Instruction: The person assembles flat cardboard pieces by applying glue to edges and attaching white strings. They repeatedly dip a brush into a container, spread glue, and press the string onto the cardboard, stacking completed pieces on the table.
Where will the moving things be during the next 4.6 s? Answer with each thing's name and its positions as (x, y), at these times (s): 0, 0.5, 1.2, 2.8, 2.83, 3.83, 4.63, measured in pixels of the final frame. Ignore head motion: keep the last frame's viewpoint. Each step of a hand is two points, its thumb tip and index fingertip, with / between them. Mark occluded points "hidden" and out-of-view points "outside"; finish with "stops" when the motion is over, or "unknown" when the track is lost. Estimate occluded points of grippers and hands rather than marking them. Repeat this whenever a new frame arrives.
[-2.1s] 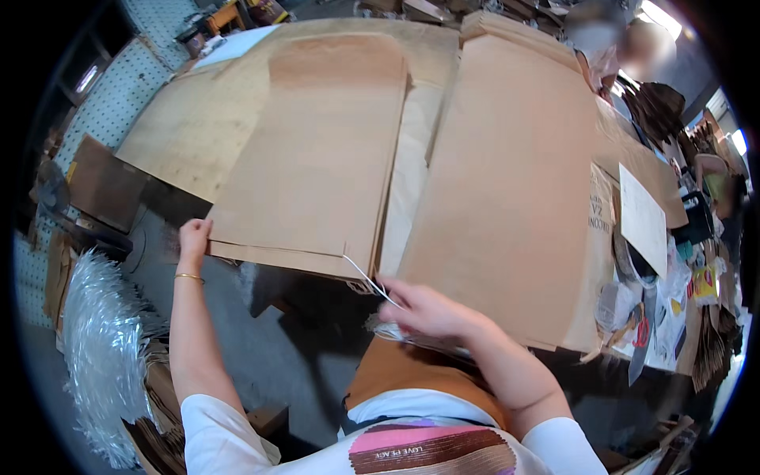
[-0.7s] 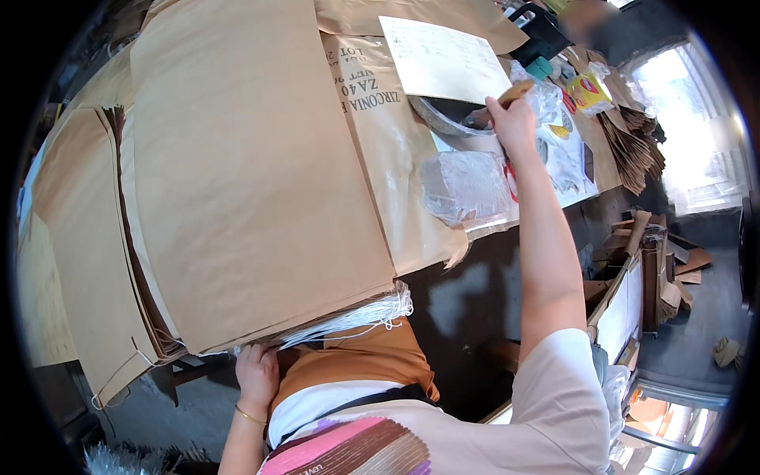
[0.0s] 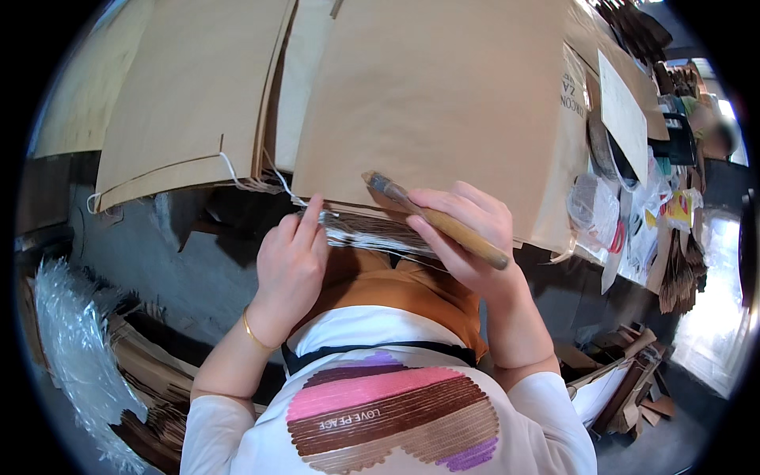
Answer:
wooden-handled glue brush: (435, 218) (412, 198) (584, 224) (609, 240) stops
flat brown paper bag: (437, 89) (437, 89) (437, 89) (437, 89) (437, 89) (437, 106) (454, 57)
white string: (386, 251) (368, 232) (410, 259) (449, 201) (450, 201) (527, 223) (548, 254)
left hand: (320, 243)/(317, 233) (323, 234)/(319, 230) (311, 229)/(310, 233) (319, 182)/(330, 171) (321, 187)/(335, 174) (402, 220)/(396, 161) (314, 188)/(317, 195)
right hand: (417, 218)/(419, 198) (403, 200)/(407, 188) (594, 217)/(587, 214) (510, 224)/(522, 224) (513, 222)/(525, 221) (408, 220)/(437, 173) (540, 233)/(542, 210)

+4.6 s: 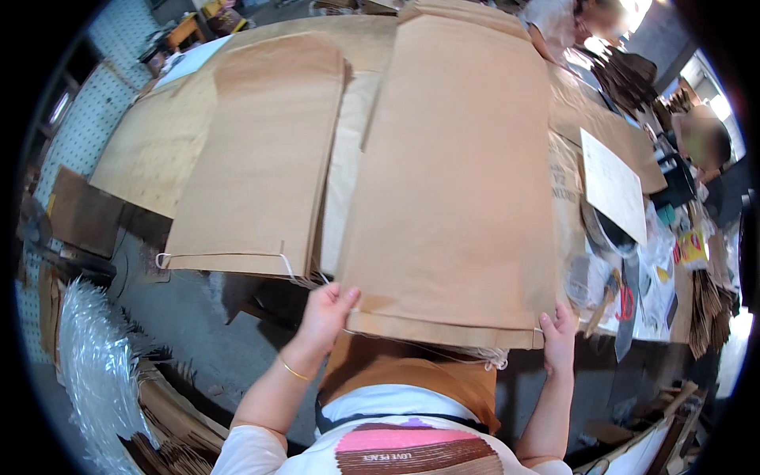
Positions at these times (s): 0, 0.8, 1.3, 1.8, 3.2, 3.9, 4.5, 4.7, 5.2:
wooden-handled glue brush: (606, 302) (606, 302) (604, 310) (516, 325) (477, 326) (603, 303) stops
flat brown paper bag: (457, 178) (269, 160) (297, 182) stops
white string: (538, 330) (309, 274) (295, 267) stops
white string: hidden hidden (433, 350) (431, 349) (408, 327) (428, 352) (451, 299) stops
left hand: (354, 286)/(356, 292) (167, 234)/(164, 242) (379, 347)/(375, 348) (377, 347)/(381, 343) (358, 312)/(356, 315) (372, 345)/(370, 346) (358, 288)/(357, 283) (362, 283)/(360, 279) (361, 294)/(375, 285)
right hand: (543, 317)/(545, 296) (343, 302)/(336, 278) (608, 318)/(607, 295) (525, 315)/(522, 313) (463, 320)/(470, 318) (600, 321)/(600, 302) (531, 320)/(530, 315) (528, 316)/(531, 313) (523, 314)/(530, 314)

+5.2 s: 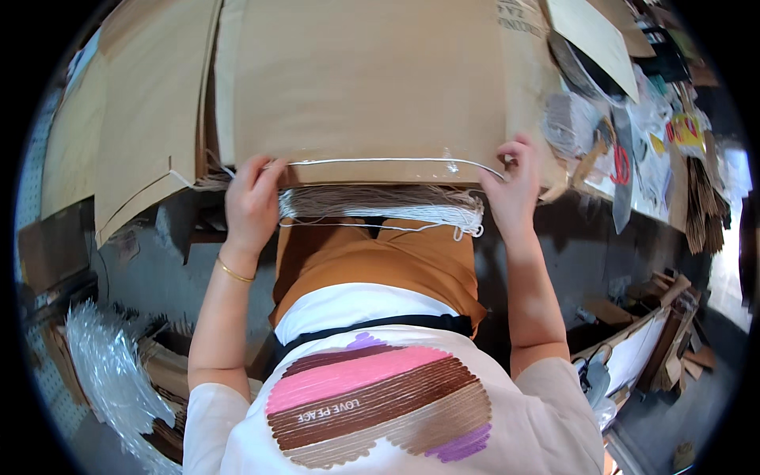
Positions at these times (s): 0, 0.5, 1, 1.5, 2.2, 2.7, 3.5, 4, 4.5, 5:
wooden-handled glue brush: (593, 154) (593, 154) (593, 154) (593, 154) (593, 154) (599, 149) (629, 89) (626, 71) (324, 132) (332, 124)
flat brown paper bag: (370, 65) (369, 59) (372, 60) (367, 40) (148, 89) (154, 82) stops
white string: (386, 159) (442, 162) (495, 168) (370, 150) (226, 152) (197, 163) stops
white string: hidden hidden hidden hidden hidden hidden (381, 232) (372, 228) (334, 220) (337, 218)
left hand: (271, 179)/(281, 162) (275, 156)/(267, 153) (332, 188)/(288, 130) (258, 168)/(237, 150) (91, 217)/(96, 220) (323, 194)/(330, 158) (321, 224)/(320, 217) (319, 231)/(321, 227) (276, 236)/(275, 230) (278, 192)/(274, 181)
right hand: (486, 163)/(496, 163) (465, 147)/(474, 147) (405, 175)/(440, 126) (522, 169)/(524, 140) (213, 136)/(212, 117) (587, 169)/(584, 131) (625, 77)/(626, 89) (637, 61)/(638, 78) (318, 141)/(311, 122) (322, 130)/(325, 122)

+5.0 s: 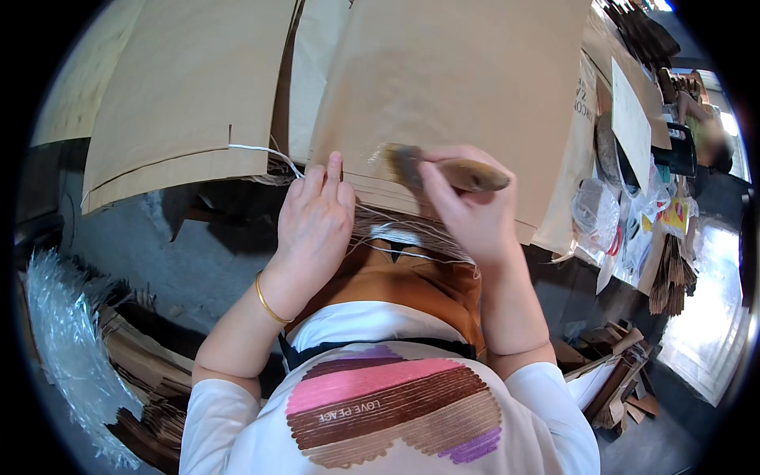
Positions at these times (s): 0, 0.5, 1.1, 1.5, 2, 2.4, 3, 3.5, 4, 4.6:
wooden-handled glue brush: (445, 171) (542, 193) (608, 236) stops
flat brown paper bag: (451, 83) (451, 83) (451, 83) (451, 83) (451, 83) (450, 85) (451, 82) (465, 76) (479, 47) (199, 21)
white string: (398, 251) (416, 252) (455, 277) (478, 195) (468, 181) (456, 179) (503, 194) (535, 206) (559, 245) (270, 138)
left hand: (335, 206)/(335, 193) (324, 208)/(332, 192) (375, 272)/(374, 274) (338, 157)/(338, 154) (338, 140)/(347, 133) (337, 168)/(363, 152) (348, 138)/(341, 121) (369, 178)/(337, 108) (331, 172)/(331, 175) (83, 168)/(87, 184)
right hand: (429, 170)/(433, 162) (544, 191)/(544, 191) (488, 272)/(488, 252) (547, 226)/(544, 217) (526, 215)/(536, 214) (521, 206)/(531, 200) (517, 180)/(525, 171) (510, 198)/(545, 185) (556, 222)/(558, 198) (276, 119)/(272, 92)

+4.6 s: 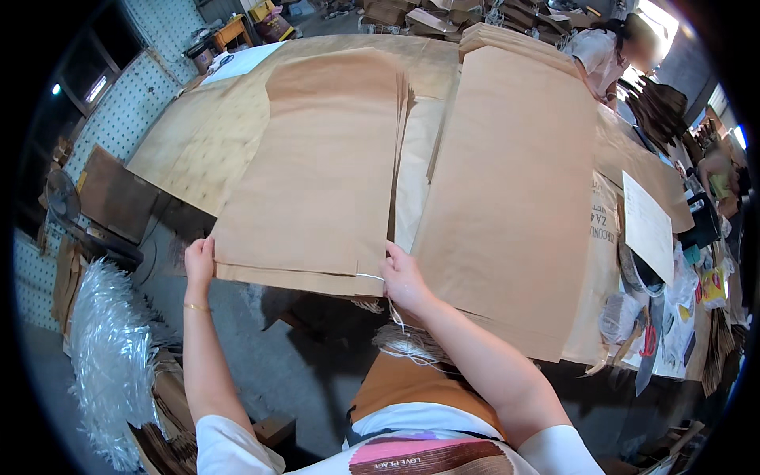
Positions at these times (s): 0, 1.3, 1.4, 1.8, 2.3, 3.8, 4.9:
wooden-handled glue brush: (629, 336) (521, 321) (502, 304) (527, 304) (551, 303) (630, 333) (630, 333)
flat brown paper bag: (323, 172) (382, 194) stops
white string: hidden (468, 374) (434, 356) (460, 340) (464, 343) (474, 370) (509, 308)
left hand: (210, 239)/(209, 253) (421, 373)/(424, 366) (410, 357)/(413, 348) (409, 319)/(417, 307) (406, 318)/(414, 309) (421, 334)/(420, 334) (422, 285)/(426, 281)
right hand: (379, 265)/(376, 244) (525, 315)/(524, 311) (493, 298)/(493, 298) (519, 294)/(524, 304) (533, 287)/(534, 297) (504, 401)/(500, 398) (558, 328)/(575, 332)

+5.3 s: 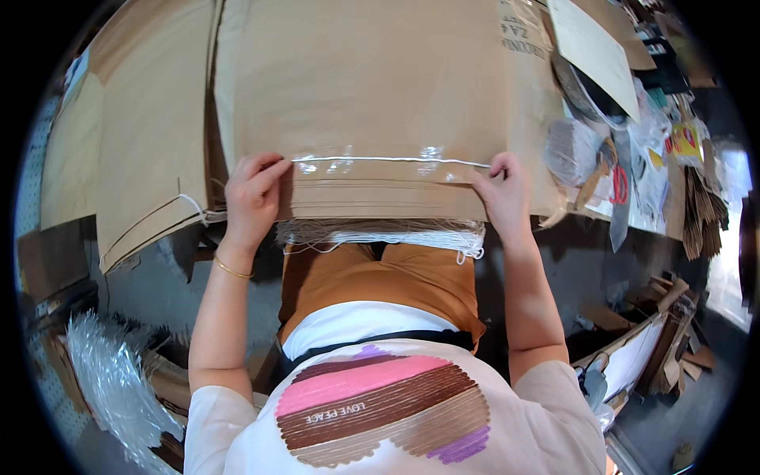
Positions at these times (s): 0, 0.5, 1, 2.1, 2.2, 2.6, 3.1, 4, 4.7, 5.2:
wooden-handled glue brush: (596, 176) (596, 176) (596, 176) (596, 176) (596, 176) (596, 176) (596, 176) (621, 109) (644, 95) (320, 188)
flat brown paper bag: (370, 71) (369, 65) (369, 66) (166, 115) (152, 113) (145, 123) (147, 102) stops
white string: (389, 159) (444, 163) (497, 171) hidden hidden (207, 180) stops
left hand: (274, 173)/(287, 158) (275, 153)/(266, 154) (326, 196)/(283, 133) (121, 273)/(130, 279) (96, 244)/(103, 253) (150, 227)/(132, 221) (154, 219)/(132, 204) (267, 252)/(262, 250) (329, 255)/(331, 251) (286, 271)/(283, 263)
right hand: (477, 167)/(498, 172) (461, 151)/(465, 146) (403, 180)/(441, 131) (312, 149)/(301, 128) (244, 137)/(243, 121) (311, 232)/(303, 220) (500, 188)/(498, 169) (618, 100)/(620, 112) (647, 83)/(650, 104) (324, 191)/(315, 172)

